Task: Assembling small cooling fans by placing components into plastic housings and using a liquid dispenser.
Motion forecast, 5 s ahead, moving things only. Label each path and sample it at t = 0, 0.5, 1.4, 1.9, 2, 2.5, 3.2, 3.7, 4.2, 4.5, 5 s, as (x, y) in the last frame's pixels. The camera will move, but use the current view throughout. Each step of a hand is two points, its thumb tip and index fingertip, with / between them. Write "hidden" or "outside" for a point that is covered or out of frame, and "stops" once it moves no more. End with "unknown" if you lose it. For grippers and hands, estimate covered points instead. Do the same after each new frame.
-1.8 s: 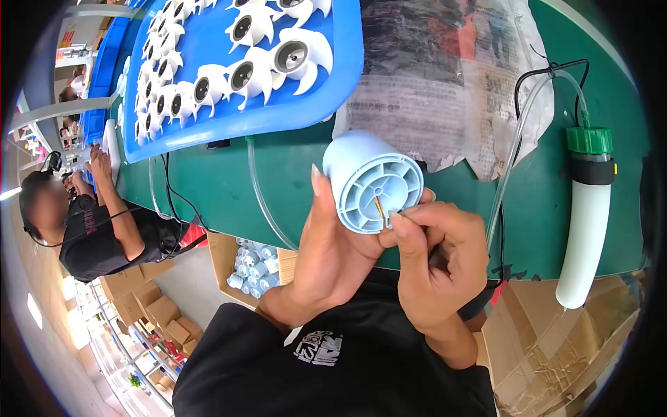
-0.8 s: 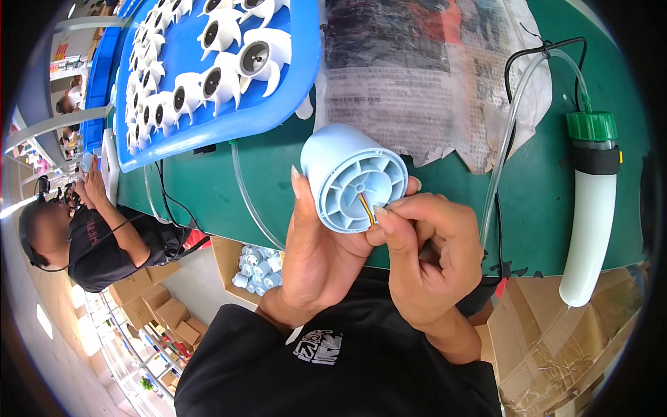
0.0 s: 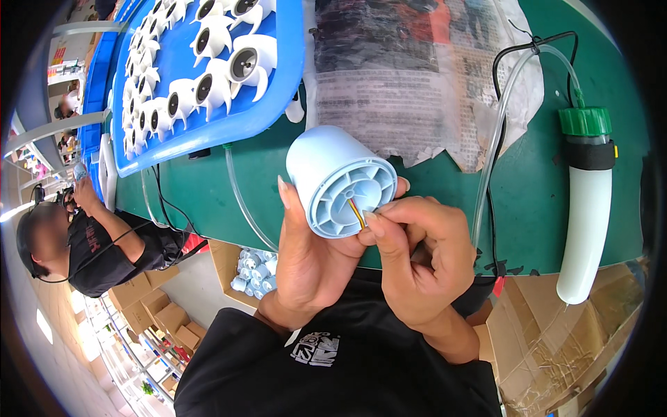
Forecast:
light blue fan housing: (342, 181) (343, 184) (354, 177) (356, 178) (356, 175) (386, 173) (416, 187) (411, 211) (409, 211) (406, 209) (414, 213)
left hand: (247, 185)/(348, 146) (248, 183)/(357, 155) (281, 175)/(364, 149) (285, 174)/(368, 150) (285, 172)/(367, 147) (349, 180)/(390, 143) (427, 228)/(384, 134) (409, 238)/(399, 167) (411, 240)/(402, 176) stops
right hand: (362, 219)/(383, 207) (356, 223)/(381, 212) (364, 217)/(389, 207) (366, 217)/(391, 207) (368, 215)/(393, 205) (467, 202)/(474, 165) (482, 219)/(501, 178) (422, 237)/(429, 208) (419, 254)/(423, 231) (393, 246)/(408, 240) (423, 241)/(431, 228)

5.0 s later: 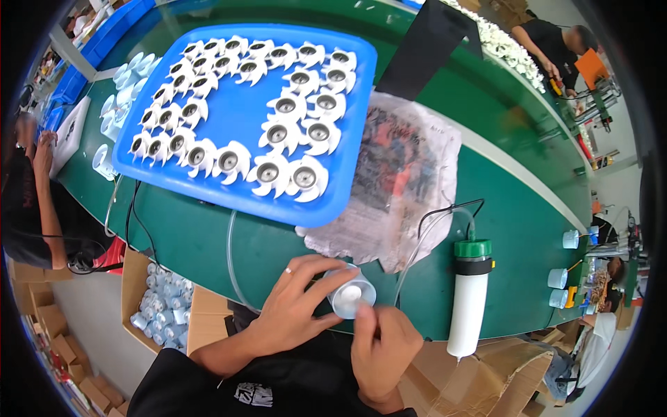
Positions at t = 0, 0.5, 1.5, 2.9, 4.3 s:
light blue fan housing: (351, 294) (362, 290) (105, 151) hidden hidden
left hand: (340, 311)/(351, 271) (357, 309)/(360, 267) (113, 161)/(100, 145) unknown
right hand: (358, 311)/(363, 304) (401, 334)/(380, 342) (298, 309)/(315, 322) (259, 297)/(277, 306) (413, 317)/(371, 340)

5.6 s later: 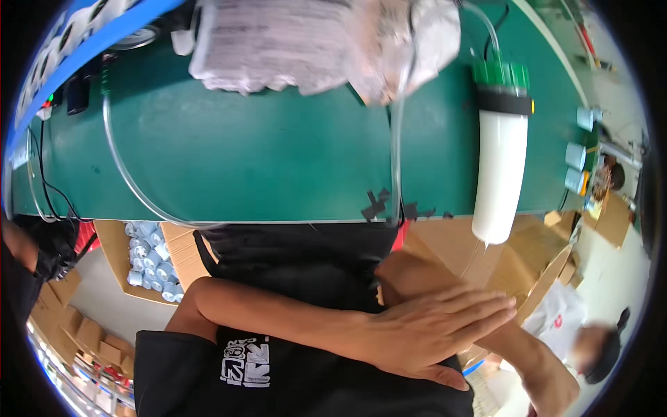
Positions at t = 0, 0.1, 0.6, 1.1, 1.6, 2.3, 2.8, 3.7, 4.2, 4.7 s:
left hand: (457, 394)/(506, 309) (463, 380)/(505, 306) (439, 268)/(441, 304) (403, 231)/(425, 272) (384, 239)/(414, 264) (330, 256)/(318, 276) unknown
right hand: (572, 377)/(534, 385) (574, 381)/(535, 388) (532, 405)/(494, 389) (242, 354)/(257, 335) (230, 286)/(241, 275) (372, 182)/(375, 192) (384, 148)/(382, 168) (422, 144)/(405, 170) (410, 142)/(398, 169) (409, 143)/(399, 169)

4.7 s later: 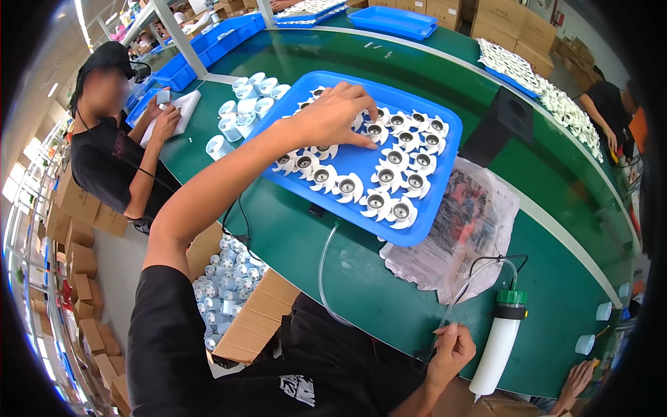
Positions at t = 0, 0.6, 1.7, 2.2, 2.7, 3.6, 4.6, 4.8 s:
white fan impeller: (374, 130) (347, 161) stops
left hand: (371, 145)/(373, 119) (373, 130)/(379, 126) (382, 122)/(375, 118) (381, 133)/(373, 127) (376, 143)/(391, 128) (412, 117)/(422, 105) (416, 142)/(406, 122) (412, 147)/(400, 127)

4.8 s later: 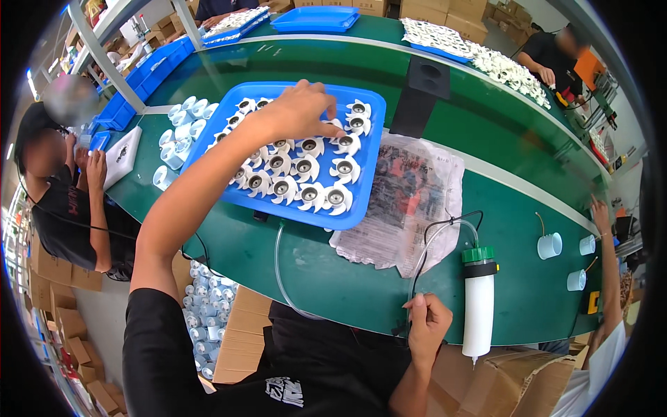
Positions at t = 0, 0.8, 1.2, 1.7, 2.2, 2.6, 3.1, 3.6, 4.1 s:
light blue fan housing: (549, 246) (549, 246) (549, 246) (549, 246) (549, 246) (549, 252) (399, 314) (382, 304) (393, 299)
white dispenser syringe with green cap: (479, 301) (479, 301) (479, 301) (479, 301) (479, 301) (479, 301) (479, 301) (480, 291) (559, 317)
white fan impeller: (345, 142) (331, 139) stops
left hand: (341, 135)/(326, 119) (349, 116)/(345, 93) (342, 130)/(353, 112) (329, 116)/(342, 97) (319, 268)/(317, 290) (366, 300)/(364, 312) (395, 348)/(399, 272) (386, 324)/(394, 272) (393, 319)/(399, 274)
right hand: (414, 296)/(408, 307) (415, 296)/(409, 307) (415, 297)/(410, 308) (417, 296)/(411, 311) (429, 310)/(431, 320) (546, 251)/(563, 234) (400, 340)/(401, 295) (464, 292)/(514, 267) (583, 322)/(594, 279)

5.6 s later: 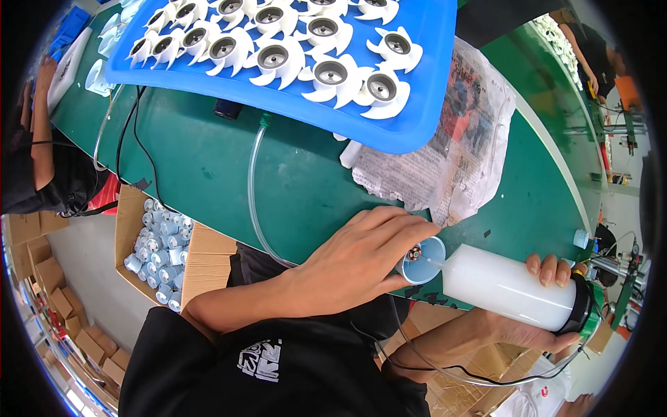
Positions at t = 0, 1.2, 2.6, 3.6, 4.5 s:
light blue fan housing: hidden (413, 253) (411, 239) (406, 248) (69, 110)
white dispenser syringe with green cap: (518, 291) (539, 311) hidden (495, 277) (495, 277)
white fan impeller: (397, 46) (397, 46) (439, 51) (402, 244) (74, 105)
right hand: (572, 350)/(564, 282) (563, 288)/(566, 281) (457, 68)/(461, 63) (435, 248)/(437, 247) (467, 283)/(441, 280)

